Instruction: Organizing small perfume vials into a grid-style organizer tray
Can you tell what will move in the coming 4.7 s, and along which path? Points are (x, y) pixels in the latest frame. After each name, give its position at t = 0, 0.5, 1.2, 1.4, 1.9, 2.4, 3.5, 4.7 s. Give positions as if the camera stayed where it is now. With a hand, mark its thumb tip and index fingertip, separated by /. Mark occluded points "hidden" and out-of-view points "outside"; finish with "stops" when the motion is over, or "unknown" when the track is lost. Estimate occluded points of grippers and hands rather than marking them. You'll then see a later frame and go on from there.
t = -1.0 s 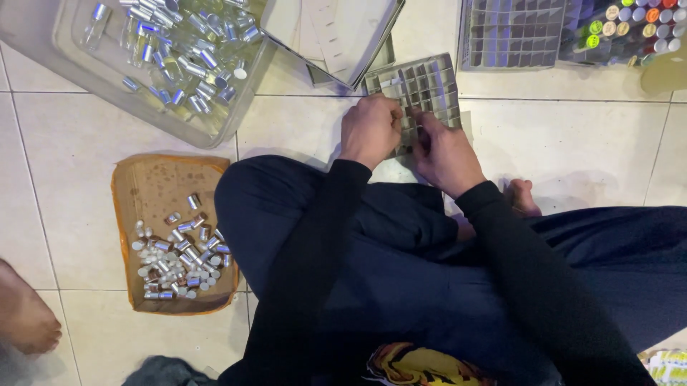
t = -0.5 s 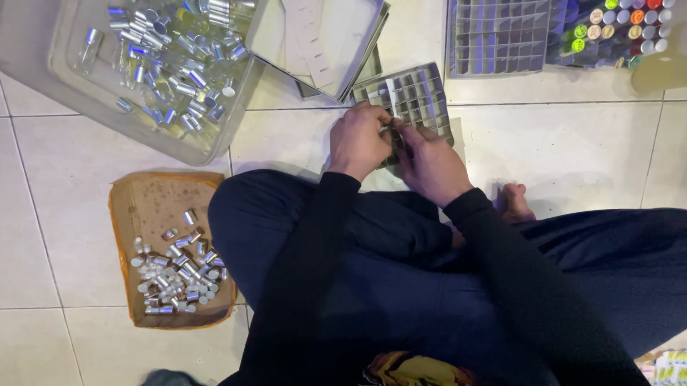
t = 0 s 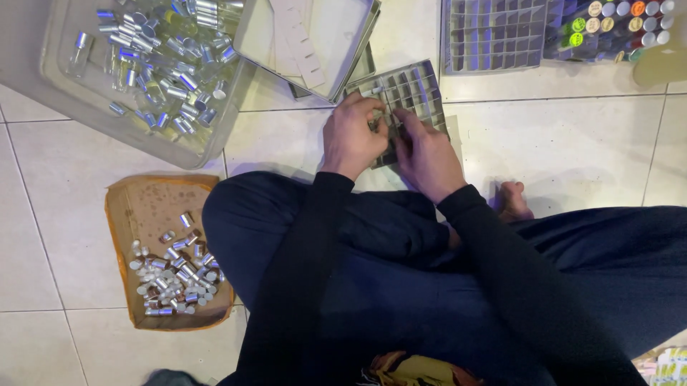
left hand: (381, 123)/(385, 113) (380, 118)/(378, 109) (381, 117)/(384, 109) (380, 119)/(382, 111) (380, 118)/(382, 110) (382, 122)/(386, 121) (379, 115)/(383, 110) (382, 113)/(380, 99)
right hand: (394, 144)/(391, 118) (394, 138)/(385, 112) (394, 140)/(387, 112) (393, 137)/(395, 118) (394, 133)/(395, 108) (392, 134)/(393, 119) (389, 125)/(384, 118) (392, 113)/(391, 106)

